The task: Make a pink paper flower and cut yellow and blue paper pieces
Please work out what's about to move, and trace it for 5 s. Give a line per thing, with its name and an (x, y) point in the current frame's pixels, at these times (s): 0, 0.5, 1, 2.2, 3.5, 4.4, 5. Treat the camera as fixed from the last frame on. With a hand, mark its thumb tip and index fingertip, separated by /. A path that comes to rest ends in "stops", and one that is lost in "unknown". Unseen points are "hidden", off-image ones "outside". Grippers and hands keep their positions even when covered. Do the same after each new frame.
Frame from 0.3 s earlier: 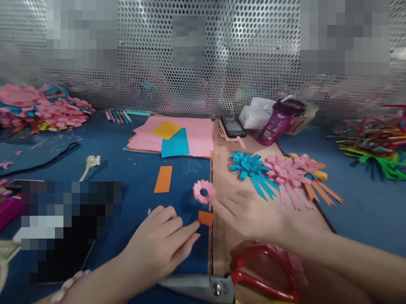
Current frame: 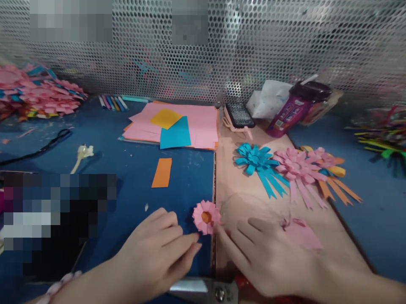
pink paper flower ring: (206, 217) (206, 216) (207, 215) (206, 214) (191, 200) (209, 218) (212, 220)
left hand: (193, 243)/(200, 241) (193, 242)/(200, 237) (189, 233)/(198, 223) (187, 229)/(203, 226) (182, 214)/(190, 210) (195, 246)/(209, 238) (190, 243)/(209, 240)
right hand: (235, 248)/(217, 230) (234, 244)/(216, 225) (235, 244)/(215, 225) (236, 229)/(216, 208) (223, 233)/(210, 218) (233, 258)/(216, 258) (245, 256)/(216, 261)

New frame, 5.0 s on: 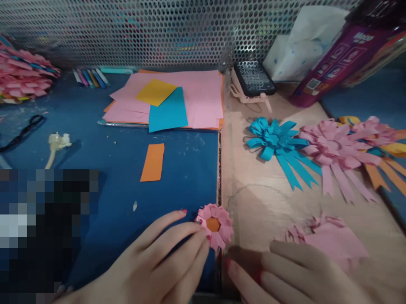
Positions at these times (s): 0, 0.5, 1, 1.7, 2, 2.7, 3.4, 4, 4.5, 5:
pink paper flower ring: (214, 225) (213, 224) (212, 224) (198, 204) (186, 192) (199, 212) (210, 227) (209, 230) (211, 236) (211, 233)
small orange paper square: (213, 225) (213, 225) (213, 225) (213, 225) (207, 225) (210, 221) (212, 225) (205, 229) (208, 233) (209, 232)
left hand: (186, 255)/(211, 249) (188, 260)/(211, 247) (194, 261)/(212, 248) (176, 218)/(183, 216) (168, 192)/(174, 193) (187, 213)/(191, 196) (210, 236)/(200, 214) (203, 239)/(199, 216) (206, 240)/(201, 216) (203, 233)/(200, 215)
right hand: (260, 275)/(221, 281) (248, 245)/(230, 234) (228, 213)/(222, 214) (240, 214)/(221, 209) (223, 229)/(216, 223) (226, 228)/(218, 229) (228, 225)/(227, 236) (219, 239)/(219, 198) (220, 250)/(213, 214) (219, 247)/(212, 213)

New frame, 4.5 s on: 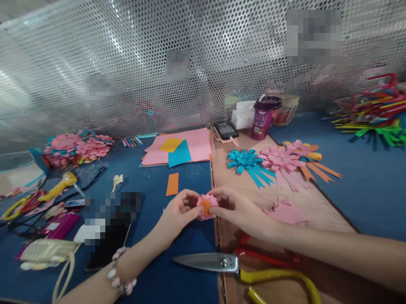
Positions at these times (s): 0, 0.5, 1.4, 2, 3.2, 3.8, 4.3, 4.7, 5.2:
pink paper flower ring: (207, 207) (207, 207) (207, 207) (205, 205) (211, 223) (211, 222) (212, 216) (195, 199) (198, 199)
small orange paper square: (206, 207) (206, 208) (206, 207) (205, 206) (211, 223) (212, 220) (211, 215) (216, 208) (211, 216)
left hand: (204, 207)/(202, 200) (202, 204)/(201, 201) (204, 206)/(201, 201) (200, 204)/(198, 199) (197, 247)/(204, 247) (197, 244)/(206, 245) (196, 225)/(209, 224) (188, 209)/(197, 206) (202, 218)/(207, 211)
right hand: (210, 209)/(207, 198) (210, 209)/(207, 198) (209, 210)/(207, 199) (216, 203)/(209, 191) (215, 212)/(211, 195) (215, 210)/(213, 194) (211, 208)/(211, 196) (216, 202)/(215, 197) (217, 213)/(211, 212)

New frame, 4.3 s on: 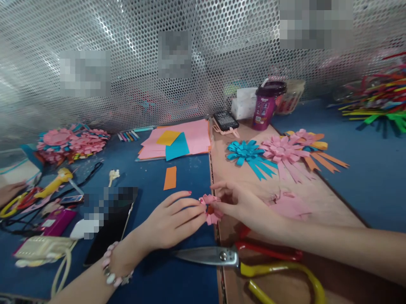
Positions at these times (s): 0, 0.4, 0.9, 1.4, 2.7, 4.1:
pink paper flower ring: (211, 209) (193, 192) (196, 193) (196, 193) (199, 194) (200, 196)
orange paper strip: (170, 178) (170, 178) (170, 178) (170, 178) (184, 190) (188, 214)
small orange paper square: (210, 209) (215, 202) (210, 209) (209, 216) (218, 178) (218, 178)
left hand: (194, 220)/(208, 218) (186, 203)/(196, 199) (201, 212)/(206, 205) (204, 213)/(206, 209) (184, 193)/(189, 182) (195, 199)/(199, 188)
right hand: (210, 202)/(209, 189) (215, 195)/(214, 191) (217, 207)/(210, 205) (217, 213)/(209, 214) (220, 219)/(203, 207) (218, 226)/(202, 210)

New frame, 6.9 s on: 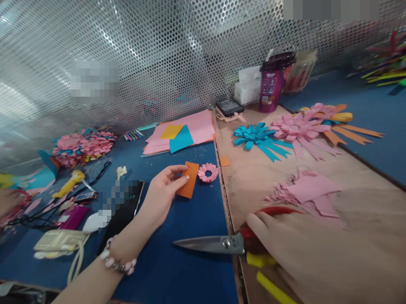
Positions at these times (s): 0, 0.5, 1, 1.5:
red and yellow handled scissors: (239, 244) (231, 176) (232, 173) (221, 181)
orange paper strip: (188, 180) (174, 172) (178, 173) (170, 170)
left hand: (188, 176)/(187, 168) (177, 169)/(174, 161) (180, 170)/(178, 161) (171, 165)/(167, 158)
right hand: (263, 251)/(264, 245) (233, 184)/(233, 201) (231, 176)/(236, 203) (236, 193)/(230, 212)

